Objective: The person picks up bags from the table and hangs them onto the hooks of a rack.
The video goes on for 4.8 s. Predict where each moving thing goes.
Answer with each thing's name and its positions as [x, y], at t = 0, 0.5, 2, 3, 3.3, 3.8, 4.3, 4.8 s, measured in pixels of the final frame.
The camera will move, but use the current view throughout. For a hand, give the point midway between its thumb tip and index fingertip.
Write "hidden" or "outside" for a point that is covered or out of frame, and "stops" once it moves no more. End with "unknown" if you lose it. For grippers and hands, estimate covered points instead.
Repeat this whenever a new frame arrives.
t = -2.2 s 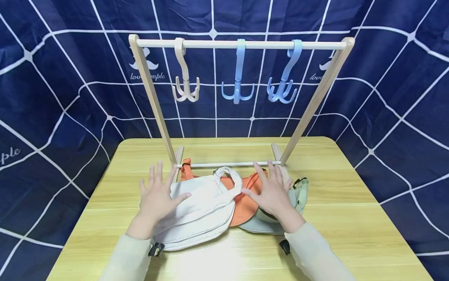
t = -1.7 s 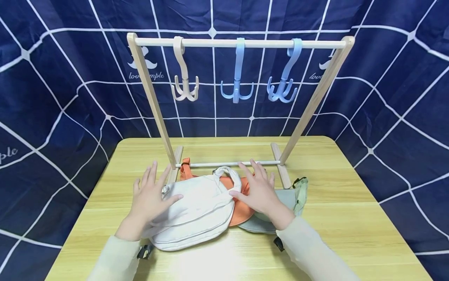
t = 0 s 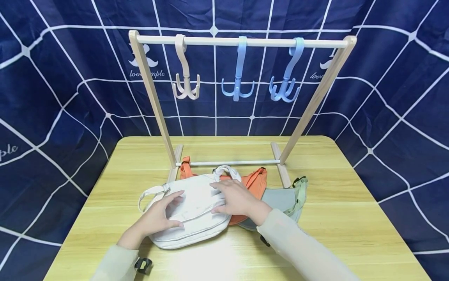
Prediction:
left hand: [189, 210] [192, 214] [191, 219] [188, 194] [187, 185] [185, 165] [182, 142] [182, 120]
right hand: [217, 199] [215, 203] [217, 210] [216, 187] [216, 179] [214, 161] [209, 141] [206, 119]

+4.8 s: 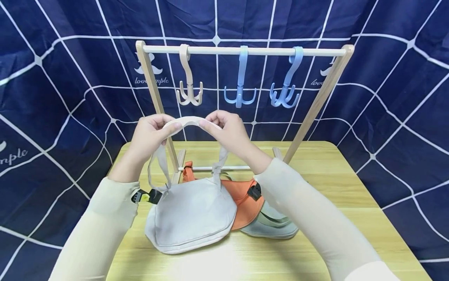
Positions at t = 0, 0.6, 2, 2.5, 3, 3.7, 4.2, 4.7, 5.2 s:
white shoulder bag: [192, 215] [185, 215] [192, 209] [192, 210] [186, 208] [185, 210] [186, 214] stops
left hand: [185, 125] [188, 103] [197, 88] [195, 96] [194, 100] [189, 107] [186, 113] [174, 128] [180, 148]
right hand: [208, 124] [208, 101] [214, 87] [212, 95] [211, 100] [214, 110] [224, 116] [232, 127] [243, 141]

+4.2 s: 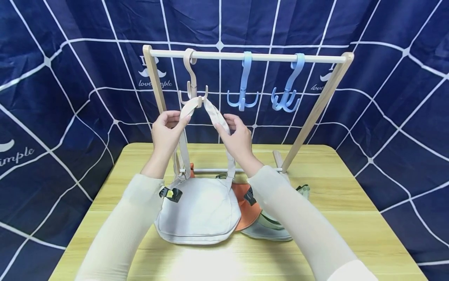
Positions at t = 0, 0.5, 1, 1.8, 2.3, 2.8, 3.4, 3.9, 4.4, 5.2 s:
left hand: [190, 115] [179, 130] [184, 149] [227, 164] [257, 178] [262, 187] [255, 194] [253, 202] [252, 202] [256, 200]
right hand: [227, 119] [235, 129] [245, 144] [257, 164] [261, 172] [260, 181] [259, 189] [259, 193] [261, 195] [263, 193]

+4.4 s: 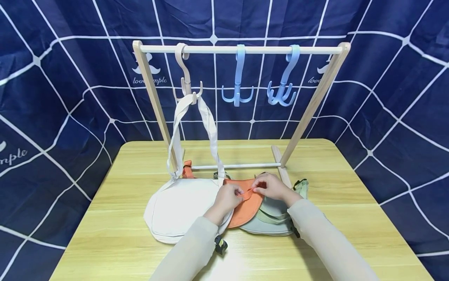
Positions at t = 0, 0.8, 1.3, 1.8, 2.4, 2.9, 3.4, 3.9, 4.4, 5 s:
orange shoulder bag: [247, 205] [247, 205] [251, 205] [257, 204] [262, 204] [266, 209] [264, 213] [249, 196] [240, 166] [244, 171]
left hand: [250, 198] [254, 196] [265, 186] [278, 171] [270, 162] [265, 140] [255, 122] [242, 104] [237, 86] [238, 87]
right hand: [259, 191] [261, 189] [275, 180] [294, 163] [311, 147] [308, 138] [277, 124] [260, 107] [253, 87] [255, 88]

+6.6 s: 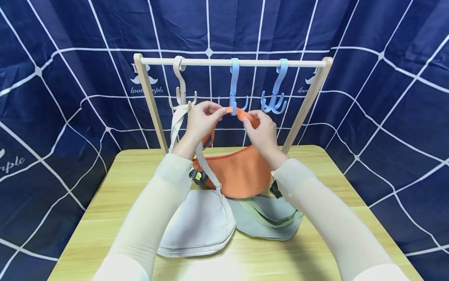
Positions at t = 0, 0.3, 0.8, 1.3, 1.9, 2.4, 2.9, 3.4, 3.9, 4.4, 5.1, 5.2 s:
left hand: [230, 109] [229, 112] [225, 113] [230, 121] [241, 140] [251, 158] [265, 177] [278, 197] [279, 215] [278, 223] stops
right hand: [253, 116] [255, 117] [258, 119] [262, 123] [268, 137] [271, 154] [276, 171] [283, 184] [287, 198] [288, 215] [290, 224] [291, 224]

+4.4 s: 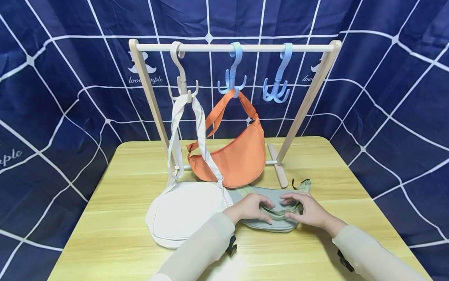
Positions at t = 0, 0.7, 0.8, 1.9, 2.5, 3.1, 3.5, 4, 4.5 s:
gray-green shoulder bag: [272, 211] [273, 209] [273, 209] [275, 218] [288, 230] [303, 238] [317, 234] [328, 221] [326, 185]
left hand: [281, 216] [280, 217] [280, 218] [288, 209] [305, 198] [325, 182] [334, 164] [344, 144] [362, 119]
right hand: [291, 208] [293, 217] [293, 217] [305, 208] [320, 193] [336, 173] [346, 157] [354, 133] [369, 105]

